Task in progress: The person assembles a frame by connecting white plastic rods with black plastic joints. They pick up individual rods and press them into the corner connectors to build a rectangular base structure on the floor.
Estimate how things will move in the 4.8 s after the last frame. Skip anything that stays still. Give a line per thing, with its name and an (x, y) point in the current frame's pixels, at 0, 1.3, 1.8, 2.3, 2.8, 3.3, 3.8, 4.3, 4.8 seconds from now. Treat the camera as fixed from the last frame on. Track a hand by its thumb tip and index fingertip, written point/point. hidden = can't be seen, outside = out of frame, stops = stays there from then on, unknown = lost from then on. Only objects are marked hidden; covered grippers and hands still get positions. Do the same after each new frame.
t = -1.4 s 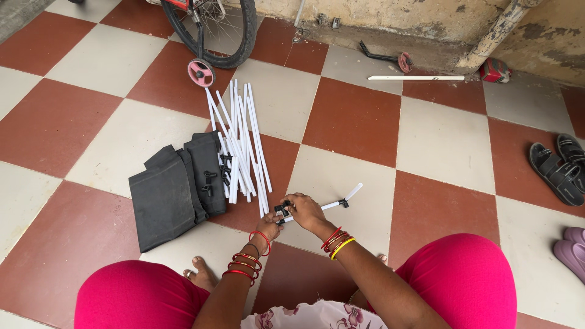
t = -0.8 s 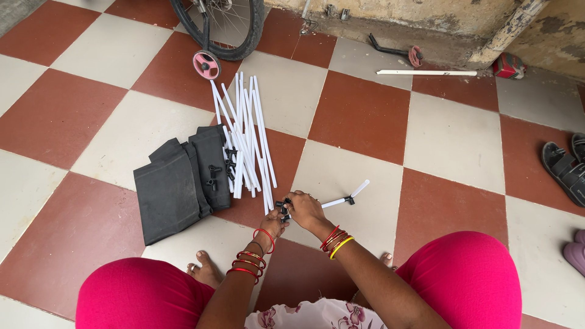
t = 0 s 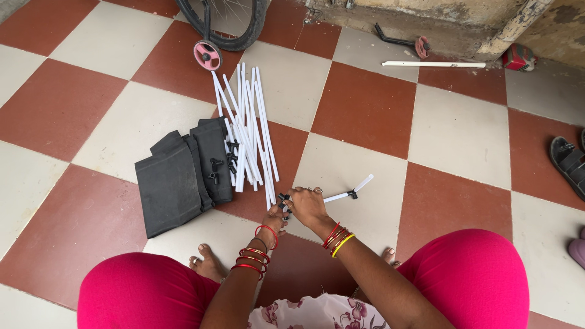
left hand: (282, 225)/(282, 201) (287, 217)/(281, 203) (291, 218)/(276, 194) (286, 197)/(273, 201) (286, 202)/(277, 201) (283, 199)/(280, 199) (275, 205)/(284, 201) (286, 205)/(278, 204) (280, 197)/(282, 200)
right hand: (287, 203)/(292, 200) (368, 186)/(373, 171) (374, 187)/(372, 185) (373, 188)/(369, 188) (375, 185)/(369, 188) (369, 187)/(368, 186) stops

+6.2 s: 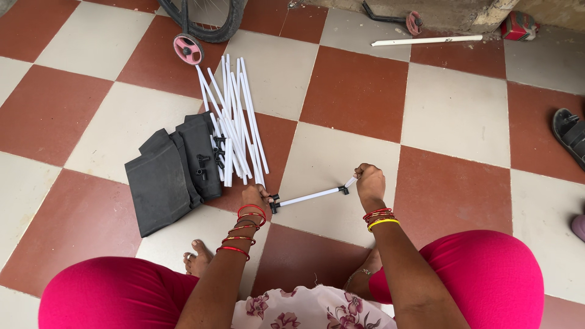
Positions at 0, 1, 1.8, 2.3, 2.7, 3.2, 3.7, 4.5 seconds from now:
white rod frame with black joints: (309, 196) (305, 194) (300, 192) (297, 187) (294, 181) (295, 177) (298, 182) (304, 196)
black plastic corner connector: (273, 197) (272, 199) (269, 197) (268, 196) (267, 191) (265, 189) (266, 190) (268, 195)
long white plastic rod: hidden hidden hidden hidden hidden (243, 162) (242, 162) (245, 149)
left hand: (266, 200)/(267, 198) (269, 197)/(271, 196) (241, 194)/(239, 195) (252, 190)/(251, 191) (257, 197)/(257, 197) (266, 203)/(251, 204) (259, 196)/(256, 203) (256, 194)/(260, 193)
right hand: (360, 175)/(357, 174) (271, 206)/(271, 195) (269, 203)/(273, 194) (267, 202)/(272, 194) (266, 196)/(271, 186) (264, 195)/(270, 187) (265, 196)/(270, 187) (269, 203)/(271, 192)

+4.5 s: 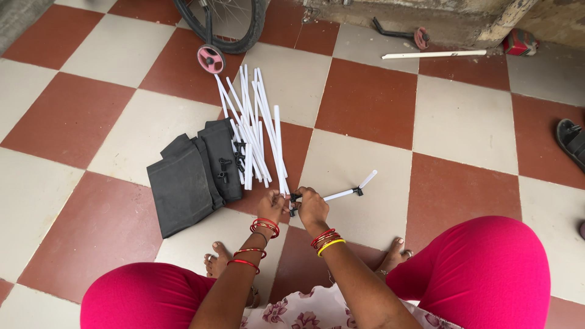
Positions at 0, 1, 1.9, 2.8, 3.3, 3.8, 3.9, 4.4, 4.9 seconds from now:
long white plastic rod: (279, 151) (323, 174) (341, 178) (336, 175) (334, 183) (331, 176) stops
left hand: (281, 196)/(284, 195) (293, 207)/(290, 200) (291, 205)/(291, 198) (289, 206)/(291, 202) (289, 206)/(290, 202) (288, 207)/(291, 204) (287, 207)/(291, 204) (290, 210)/(295, 201) (292, 208)/(294, 201)
right hand: (295, 204)/(297, 193) (303, 184)/(300, 184) (314, 191)/(313, 187) (311, 186)/(311, 185) (311, 191)/(309, 191) (309, 189)/(307, 190) (309, 190)/(307, 190) (307, 193)/(307, 191) (305, 194)/(305, 192)

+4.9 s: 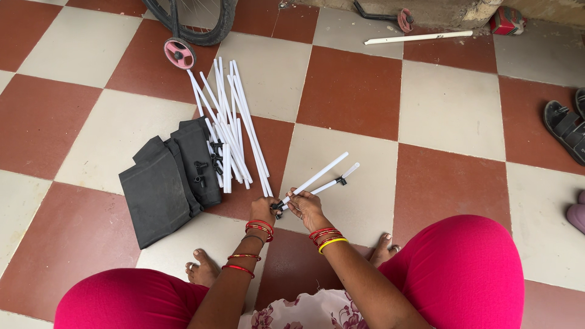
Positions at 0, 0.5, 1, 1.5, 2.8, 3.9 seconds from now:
white rod frame with black joints: (316, 191) (315, 194) (316, 193) (312, 191) (308, 194) (294, 182)
black plastic corner connector: (277, 206) (277, 207) (275, 205) (276, 204) (281, 200) (275, 186)
left hand: (277, 210)/(279, 203) (278, 211)/(279, 203) (275, 209)/(277, 203) (276, 209)/(278, 199) (278, 207)/(276, 202) (208, 185)/(200, 177)
right hand: (291, 195)/(291, 191) (286, 197)/(289, 199) (289, 195)/(289, 194) (290, 194)/(288, 191) (274, 199)/(278, 204) (269, 184)/(272, 191)

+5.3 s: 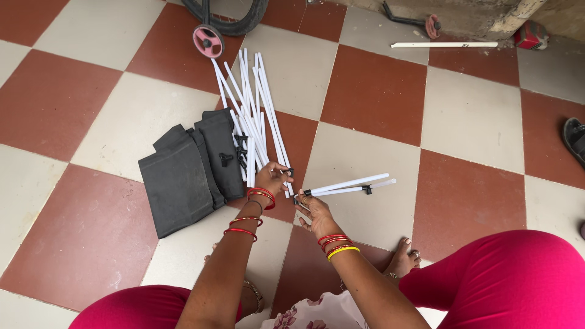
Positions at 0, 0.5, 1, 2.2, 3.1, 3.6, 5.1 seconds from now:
white rod frame with black joints: (334, 192) (342, 210) (349, 214) (348, 196) (328, 199) stops
black plastic corner connector: (306, 193) (304, 191) (308, 190) (292, 188) (285, 194) stops
long white plastic rod: (349, 184) (335, 172) (337, 168) (334, 171) (328, 179) (329, 178) (333, 181)
black plastic corner connector: (288, 172) (302, 197) hidden (331, 204) (394, 180) (394, 169) (382, 175)
left hand: (287, 174)/(287, 171) (302, 200)/(299, 192) (303, 199)/(302, 189) (291, 187)/(290, 183) (282, 198)/(283, 191) (284, 198)/(283, 189) (288, 200)/(287, 192)
right hand: (300, 189)/(299, 196) (307, 202)/(301, 203) (317, 196)/(302, 197) (328, 187)/(318, 190) (395, 183)/(388, 173) (391, 168)/(392, 163) (381, 174)/(388, 174)

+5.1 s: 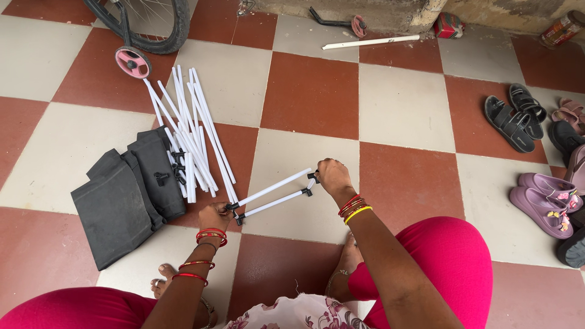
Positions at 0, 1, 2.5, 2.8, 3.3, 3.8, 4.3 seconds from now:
white rod frame with black joints: (273, 204) (273, 204) (277, 197) (281, 194) (255, 198) (257, 197) (260, 205)
black plastic corner connector: (230, 207) (233, 208) (230, 200) (230, 197) (232, 194) (230, 194) (231, 205)
long white plastic rod: (274, 187) (275, 188) (273, 181) (281, 175) (269, 178) (271, 179) (272, 188)
left hand: (231, 214)/(229, 205) (233, 214)/(230, 209) (228, 203)/(227, 199) (256, 188)/(249, 172) (302, 171)/(312, 147) (303, 169)/(308, 166) (305, 175)/(308, 172)
right hand: (317, 175)/(324, 174) (314, 169)/(324, 179) (318, 176)/(315, 170) (318, 173)/(318, 168) (318, 173)/(314, 167) (322, 172)/(318, 164) (324, 173)/(320, 167)

